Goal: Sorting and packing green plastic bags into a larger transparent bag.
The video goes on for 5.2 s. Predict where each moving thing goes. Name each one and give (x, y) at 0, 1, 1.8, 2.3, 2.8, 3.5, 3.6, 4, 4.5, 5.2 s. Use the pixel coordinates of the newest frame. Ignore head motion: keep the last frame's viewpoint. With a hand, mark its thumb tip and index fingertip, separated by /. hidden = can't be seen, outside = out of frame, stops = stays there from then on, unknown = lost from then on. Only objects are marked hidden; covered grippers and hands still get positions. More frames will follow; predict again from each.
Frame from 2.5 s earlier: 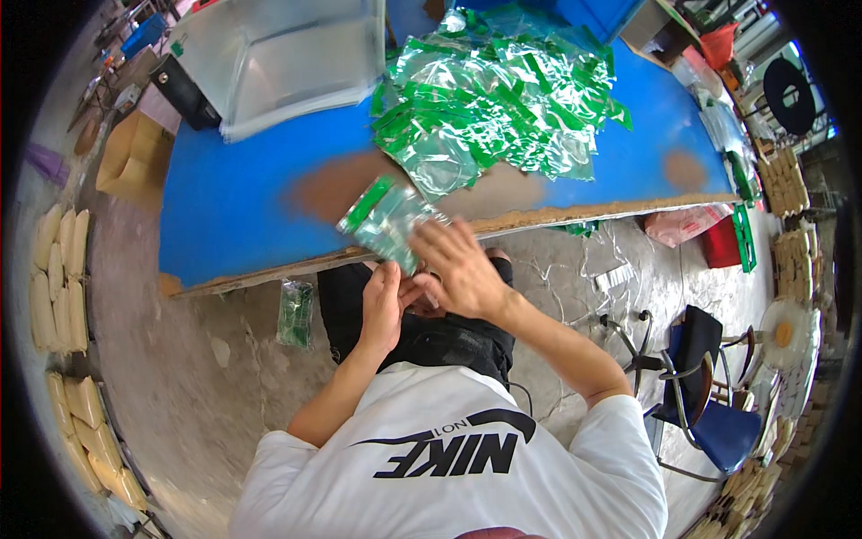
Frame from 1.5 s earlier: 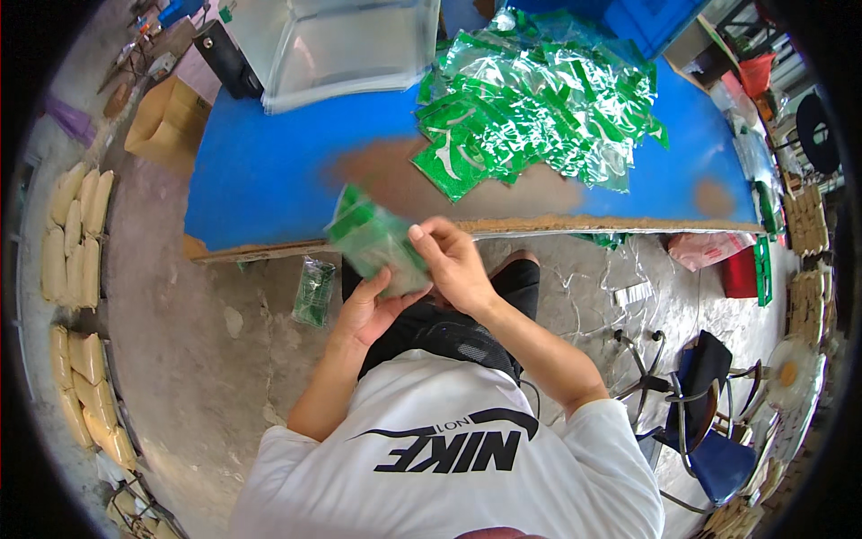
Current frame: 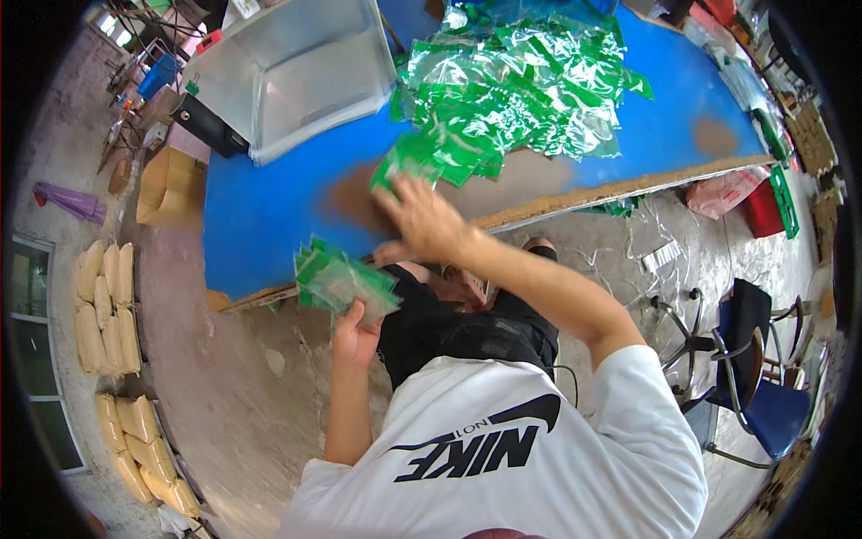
stack of green plastic bags: (345, 282) (369, 284) (421, 124) (403, 129) (402, 215) (359, 260) (359, 259) (375, 257) (407, 243) (379, 260)
left hand: (356, 304)/(355, 282) (378, 313)/(372, 285) (422, 137)/(424, 127) (404, 138)/(408, 130) (390, 231)/(402, 222) (367, 282)/(366, 264) (369, 280)/(367, 263) (385, 284)/(383, 266) (410, 279)/(412, 260) (384, 292)/(385, 268)
right hand: (380, 245)/(380, 187) (453, 188)/(458, 135) (545, 103)/(560, 103) (502, 123)/(512, 111) (471, 80)/(498, 91) (408, 223)/(404, 190) (416, 266)/(403, 248) (439, 259)/(416, 235) (479, 127)/(496, 104) (469, 158)/(488, 118)

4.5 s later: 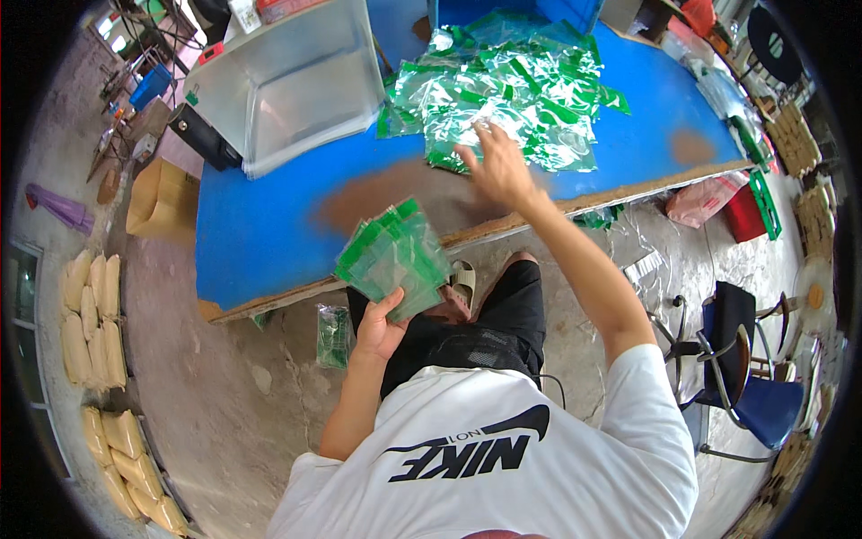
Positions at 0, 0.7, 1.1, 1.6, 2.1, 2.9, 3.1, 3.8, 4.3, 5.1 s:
stack of green plastic bags: (393, 259) (367, 274) (371, 269) (354, 277) (365, 265) (379, 259) (384, 259) (386, 260) (395, 267) (388, 270)
left hand: (397, 292)/(398, 274) (373, 305)/(373, 283) (373, 308)/(370, 284) (362, 306)/(359, 288) (370, 303)/(367, 280) (377, 297)/(377, 274) (386, 299)/(386, 275) (387, 296)/(393, 270) (390, 306)/(396, 278) (381, 311)/(388, 285)
right hand: (460, 147)/(475, 126) (451, 177)/(468, 139) (435, 159)/(451, 138) (387, 236)/(392, 218) (425, 186)/(434, 154) (451, 181)/(459, 152) (429, 258)/(427, 245) (453, 210)/(444, 190) (538, 159)/(565, 155) (485, 224)/(508, 176)

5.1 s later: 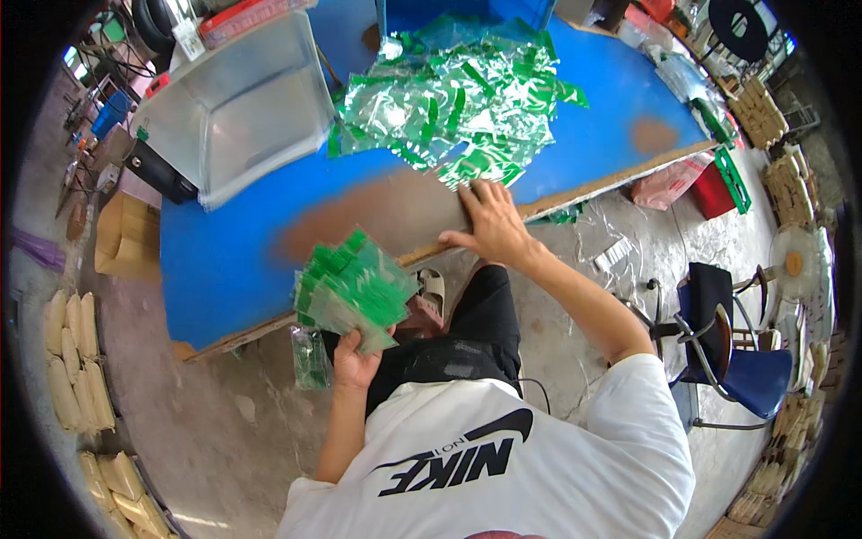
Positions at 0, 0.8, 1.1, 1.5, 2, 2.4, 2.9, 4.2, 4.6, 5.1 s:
stack of green plastic bags: (354, 290) (350, 293) (336, 306) (335, 309) (309, 303) (326, 293) (347, 287) (343, 287) (335, 220) (340, 213)
left hand: (352, 332)/(357, 304) (346, 343)/(363, 302) (335, 353)/(333, 320) (340, 354)/(338, 321) (312, 348)/(315, 315) (326, 344)/(329, 314) (347, 340)/(345, 310) (359, 331)/(353, 301) (349, 274)/(326, 220) (364, 250)/(303, 192)
right hand: (448, 233)/(468, 181) (372, 261)/(365, 255) (364, 113)/(377, 87) (391, 194)/(393, 154) (370, 300)/(348, 277) (365, 288)/(370, 278) (393, 209)/(393, 207) (358, 276)/(363, 228) (358, 262)/(352, 179) (347, 248)/(354, 187)

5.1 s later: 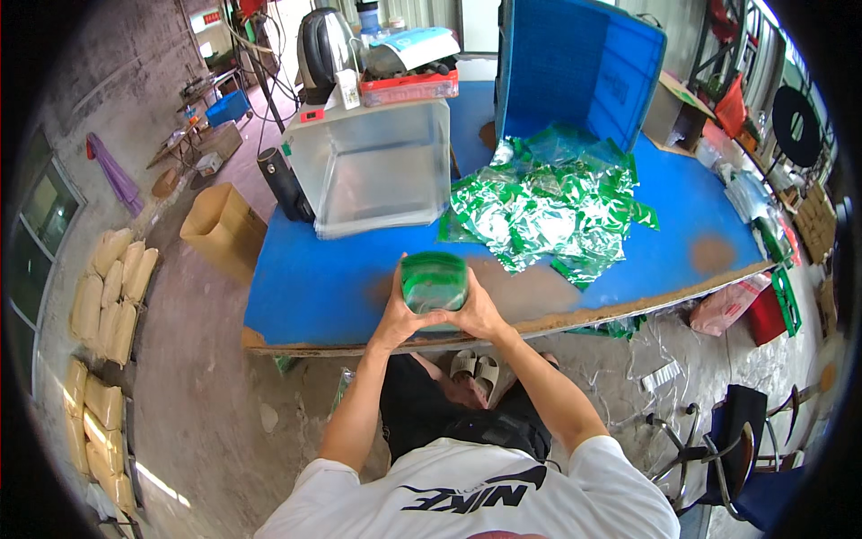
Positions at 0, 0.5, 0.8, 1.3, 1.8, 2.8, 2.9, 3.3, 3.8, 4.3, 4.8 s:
stack of green plastic bags: (434, 283) (448, 280) (441, 286) (433, 309) (425, 306) (504, 294) (502, 293) (498, 297) (505, 298) (496, 285) (457, 334)
large transparent bag: hidden hidden hidden hidden hidden (385, 208) (380, 206) (382, 227) (387, 290) (443, 258) (452, 303)
left hand: (445, 319)/(406, 257) (444, 316)/(418, 256) (442, 320)/(413, 264) (443, 336)/(431, 284) (379, 285)/(386, 267) (381, 203)/(372, 208) (375, 203)/(369, 209) (379, 211)/(368, 220) (402, 288)/(397, 288) (478, 296)/(472, 294) (522, 277)/(523, 256)
right hand: (432, 314)/(450, 265) (461, 292)/(475, 250) (449, 299)/(459, 268) (442, 349)/(430, 266) (415, 333)/(427, 295) (530, 280)/(514, 278) (527, 277)/(510, 276) (524, 278)/(507, 280) (521, 282)/(511, 279) (496, 268)/(487, 267) (444, 312)/(445, 278)

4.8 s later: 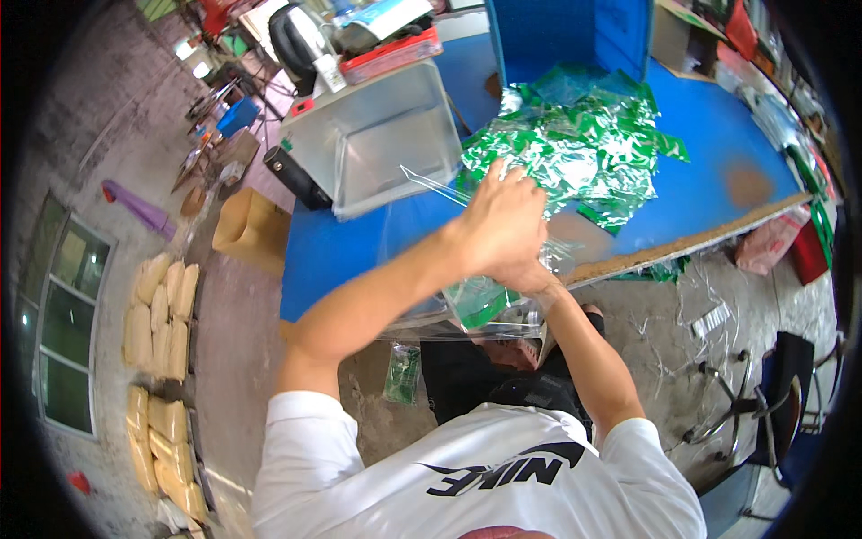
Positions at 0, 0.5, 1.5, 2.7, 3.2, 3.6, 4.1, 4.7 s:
stack of green plastic bags: (478, 294) (443, 290) (455, 262) (439, 262) (358, 247) stops
large transparent bag: (465, 263) (462, 308) (480, 273) (443, 286) (366, 272) (363, 283) stops
stack of green plastic bags: hidden hidden hidden hidden hidden (508, 277) (470, 299) (458, 301)
pile of green plastic bags: (576, 141) (576, 141) (576, 141) (558, 140) (549, 166) (514, 177) stops
left hand: (537, 224)/(535, 201) (594, 297)/(600, 288) (408, 264)/(422, 265) (464, 272)/(459, 241) (364, 258)/(364, 232) (471, 321)/(485, 324) (485, 318)/(488, 309) (466, 321)/(466, 312)
right hand: (460, 274)/(460, 237) (452, 303)/(444, 286) (506, 237)/(454, 243) (514, 161)/(521, 138) (526, 162)/(543, 155) (510, 326)/(509, 286) (525, 314)/(501, 293) (520, 265)/(515, 240)

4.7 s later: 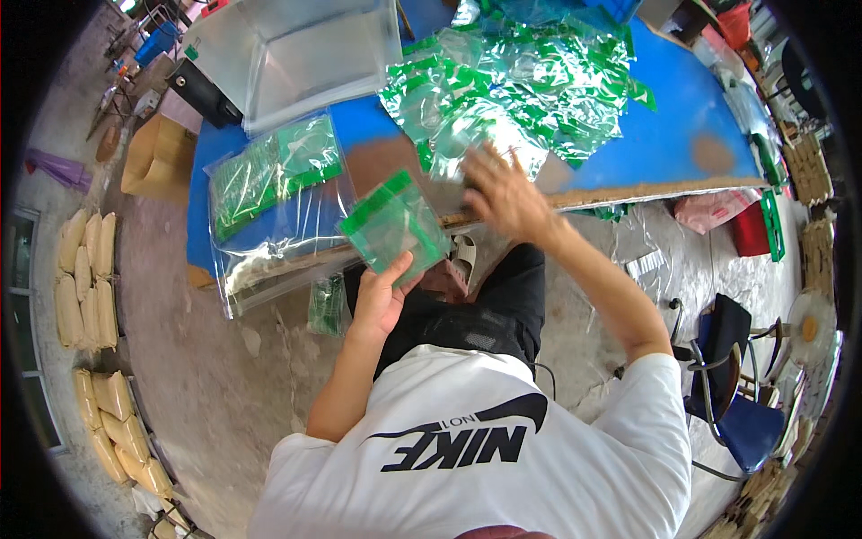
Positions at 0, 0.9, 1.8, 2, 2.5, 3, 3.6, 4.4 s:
stack of green plastic bags: (395, 228) (420, 233) (403, 261) (405, 249) (396, 244) (402, 243) (445, 276) (379, 246)
left hand: (404, 253)/(403, 241) (423, 259)/(424, 240) (388, 274)/(407, 259) (413, 277)/(414, 248) (403, 267)/(407, 248) (413, 276)/(409, 250) (422, 319)/(424, 284) (390, 277)/(385, 252)
right hand: (471, 191)/(468, 163) (477, 183)/(477, 158) (466, 240)/(466, 218) (438, 249)/(413, 213) (449, 178)/(452, 156) (463, 179)/(465, 161) (465, 235)/(456, 237) (445, 212)/(443, 172)

